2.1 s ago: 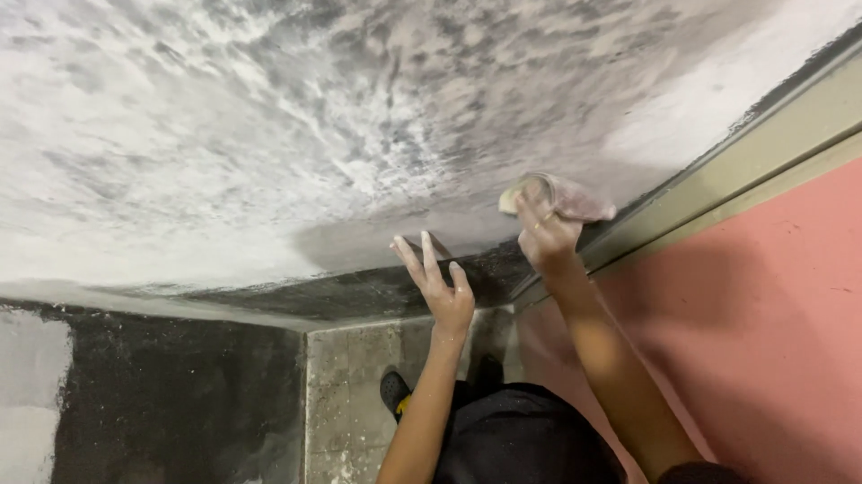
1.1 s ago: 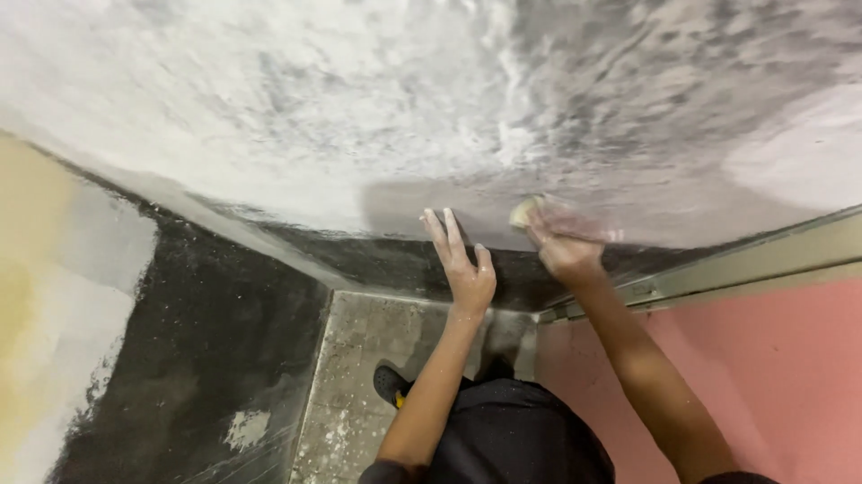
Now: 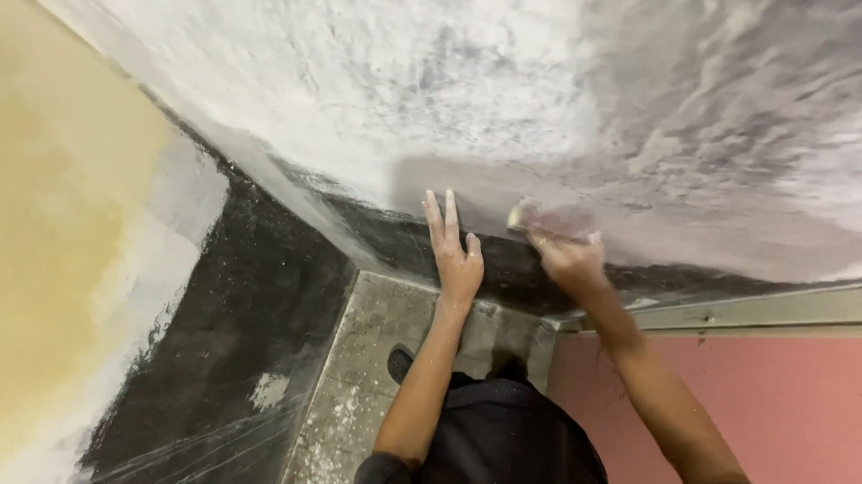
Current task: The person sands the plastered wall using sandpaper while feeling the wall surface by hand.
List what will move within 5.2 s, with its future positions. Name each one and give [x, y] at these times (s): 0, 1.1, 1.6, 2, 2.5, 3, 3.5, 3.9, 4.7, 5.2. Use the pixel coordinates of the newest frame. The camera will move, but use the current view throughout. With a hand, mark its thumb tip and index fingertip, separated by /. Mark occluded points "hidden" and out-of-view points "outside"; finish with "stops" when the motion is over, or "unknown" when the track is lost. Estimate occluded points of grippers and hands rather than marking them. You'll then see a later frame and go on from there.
folded sandpaper sheet: [552, 222] [504, 175] [473, 178] [461, 174] [404, 155] [379, 151] [353, 153] [325, 148] [263, 129] [233, 126]
left hand: [469, 233]/[447, 188] [430, 202]/[412, 157] [411, 194]/[386, 152] [387, 184]/[353, 145] [347, 166]/[310, 132] [326, 164]/[300, 117] [304, 162]/[273, 114] [292, 167]/[261, 121] [269, 174]/[226, 136] [288, 188]/[251, 160]
right hand: [546, 237]/[531, 227] [492, 192]/[475, 173] [461, 186]/[449, 178] [445, 187]/[432, 176] [402, 175]/[384, 157] [378, 165]/[364, 153] [352, 174]/[336, 159] [320, 171]/[308, 158] [270, 148]/[250, 135] [239, 152]/[222, 139]

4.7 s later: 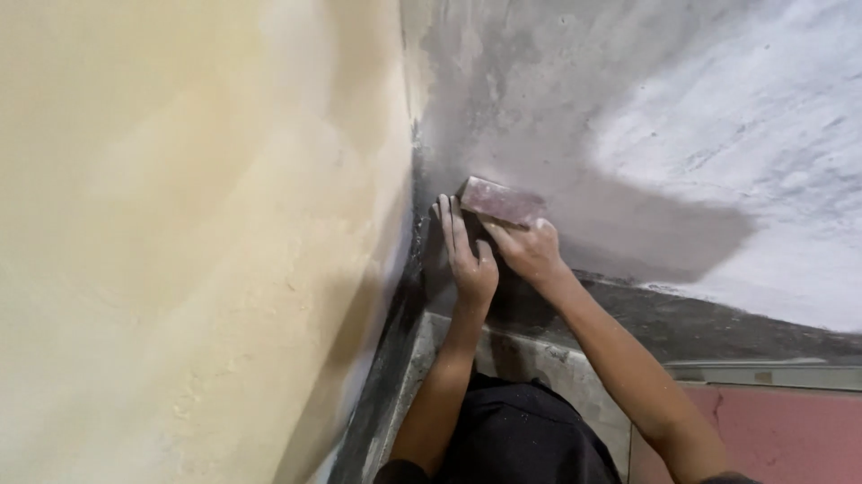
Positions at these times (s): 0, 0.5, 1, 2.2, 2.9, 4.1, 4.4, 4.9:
folded sandpaper sheet: [501, 202] [488, 202] [484, 175] [567, 206] [675, 293] outside outside [758, 348]
left hand: [476, 240]/[453, 200] [487, 254]/[460, 222] [484, 270]/[462, 235] [478, 280]/[464, 245] [653, 273]/[650, 229] [729, 368]/[737, 344] [708, 356]/[715, 323] [696, 337]/[702, 295]
right hand: [501, 221]/[486, 206] [487, 227]/[473, 213] [489, 213]/[475, 202] [572, 240]/[557, 227] [655, 316]/[652, 300] outside outside [738, 349]/[734, 335]

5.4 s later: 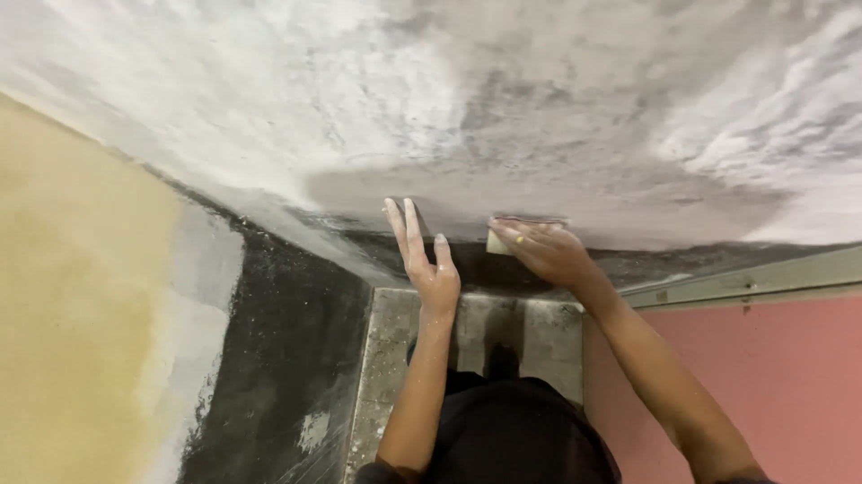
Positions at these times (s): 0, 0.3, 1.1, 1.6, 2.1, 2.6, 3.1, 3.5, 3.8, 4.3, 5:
folded sandpaper sheet: [525, 233] [518, 175] [516, 169] [419, 136] [310, 102] [166, 5] [148, 120] [190, 124] [437, 122] [659, 129] outside
left hand: [439, 236]/[408, 200] [419, 218]/[389, 185] [391, 230]/[375, 192] [323, 228]/[292, 190] [249, 258]/[214, 225] [232, 272]/[206, 242] [248, 262]/[218, 231] [263, 264]/[231, 230] [304, 246]/[263, 207] [418, 216]/[372, 181] [570, 247]/[543, 211]
right hand: [512, 242]/[496, 225] [503, 183]/[494, 164] [496, 177]/[478, 166] [400, 164]/[370, 149] [286, 144]/[260, 126] [170, 66]/[116, 38] [157, 141]/[110, 135] [191, 144]/[142, 133] [415, 134]/[385, 111] [582, 152]/[595, 116] [835, 212]/[836, 198]

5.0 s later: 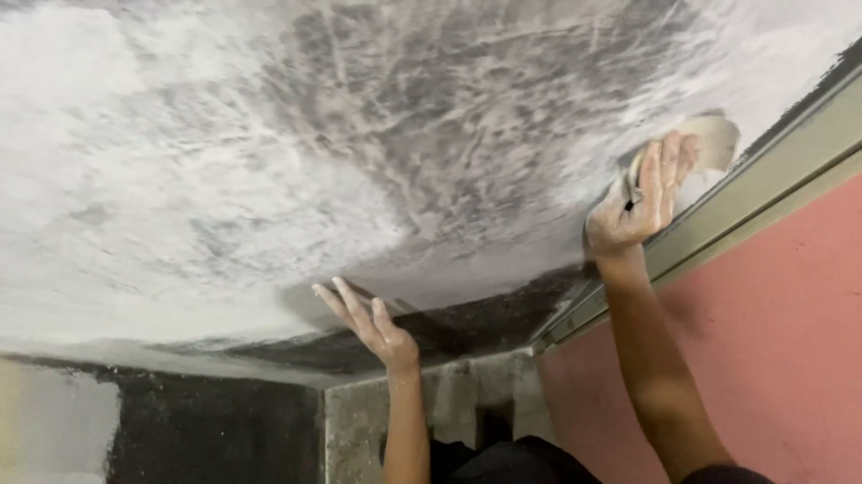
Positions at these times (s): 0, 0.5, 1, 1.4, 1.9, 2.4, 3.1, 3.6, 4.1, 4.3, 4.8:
folded sandpaper sheet: [690, 152] [593, 201] [440, 265] [393, 270] [353, 266] [150, 289] [20, 308] [31, 375] [47, 362] outside outside
left hand: [372, 300]/[336, 279] [421, 289]/[381, 271] [380, 291]/[353, 267] [292, 308]/[265, 282] [175, 332]/[155, 305] [106, 355]/[86, 326] [48, 399]/[27, 378] [11, 430]/outside [17, 447]/[8, 418] [18, 452]/[13, 421] [12, 464]/[6, 430]
right hand: [551, 203]/[547, 192] [509, 249]/[498, 232] [443, 255]/[429, 252] [388, 279]/[368, 269] [321, 285]/[310, 275] [153, 284]/[133, 266] [25, 335]/outside [38, 381]/[7, 379] [51, 373]/[23, 370] [11, 357]/outside outside

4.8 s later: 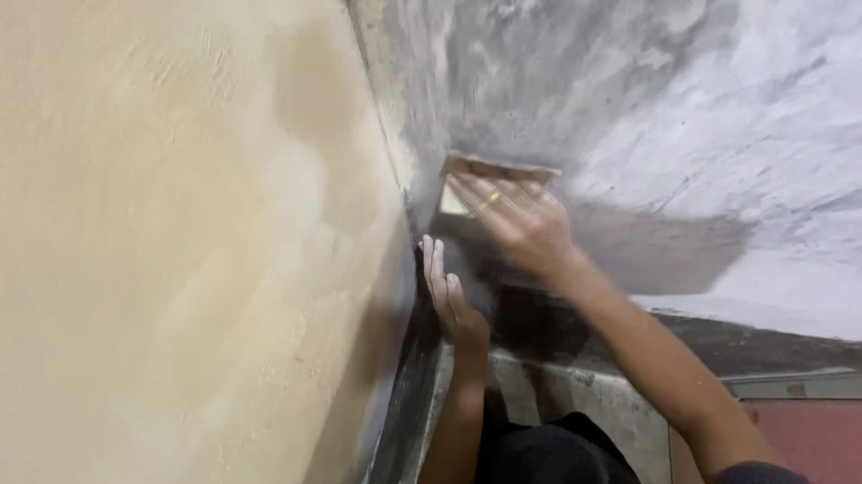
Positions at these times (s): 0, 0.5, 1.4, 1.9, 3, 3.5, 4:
folded sandpaper sheet: [494, 186] [587, 204] [797, 304] outside [642, 248] [645, 256] [669, 256]
left hand: [446, 279]/[437, 244] [472, 271]/[464, 235] [600, 200]/[567, 160] [648, 224]/[674, 190] [544, 269]/[566, 246] [525, 286]/[544, 267] [499, 287]/[518, 270]
right hand: [483, 189]/[464, 174] [563, 227]/[552, 198] [749, 326]/[773, 297] [836, 345]/outside [637, 258]/[630, 234] [628, 267]/[619, 247] [654, 251]/[640, 240]

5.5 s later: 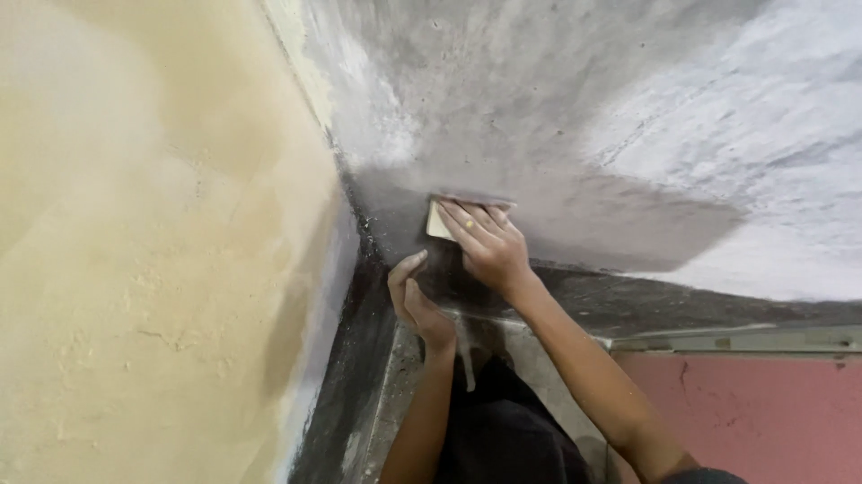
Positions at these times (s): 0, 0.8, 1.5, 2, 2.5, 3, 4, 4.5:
folded sandpaper sheet: [467, 216] [741, 296] [682, 239] [613, 215] [640, 231] [526, 212] [692, 238] [512, 211]
left hand: [408, 281]/[416, 257] [616, 267]/[618, 223] [541, 266]/[556, 229] [474, 261]/[489, 225] [471, 258]/[479, 221] [439, 264]/[444, 227] [564, 269]/[593, 247] [391, 281]/[427, 260]
right hand: [468, 225]/[446, 206] [694, 316]/[721, 287] [651, 253]/[669, 228] [586, 222]/[599, 199] [615, 242]/[627, 218] [516, 227]/[500, 209] [654, 263]/[673, 229] [493, 220]/[483, 199]

